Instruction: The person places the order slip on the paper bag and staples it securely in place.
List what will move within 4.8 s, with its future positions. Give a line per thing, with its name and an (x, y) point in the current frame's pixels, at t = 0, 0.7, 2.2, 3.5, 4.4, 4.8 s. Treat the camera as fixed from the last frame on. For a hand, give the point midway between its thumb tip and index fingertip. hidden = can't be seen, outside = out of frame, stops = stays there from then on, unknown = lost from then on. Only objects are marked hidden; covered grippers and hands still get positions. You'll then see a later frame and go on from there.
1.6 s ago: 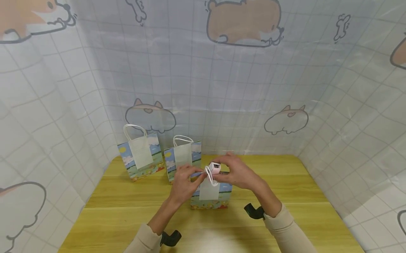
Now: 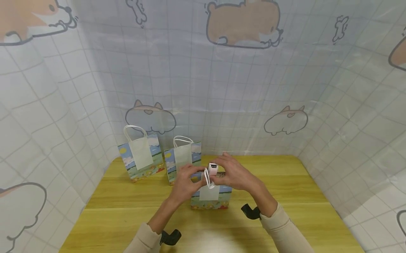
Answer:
right hand: (203, 173) (204, 174) (207, 178) stops

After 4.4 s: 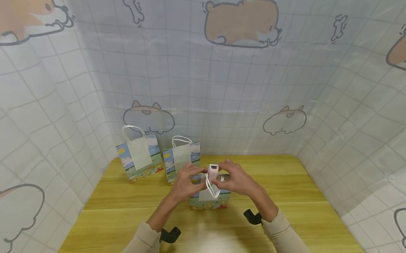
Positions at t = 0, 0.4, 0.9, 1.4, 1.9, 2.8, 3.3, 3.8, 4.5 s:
small pink stapler: (213, 171) (214, 173) (217, 167) (232, 156) (240, 166) (241, 189) (245, 194) stops
left hand: (205, 179) (205, 180) (202, 177) (200, 176) (198, 175) (198, 174) (201, 174) stops
right hand: (206, 180) (206, 181) (210, 174) (225, 158) (233, 166) (235, 189) (242, 198) stops

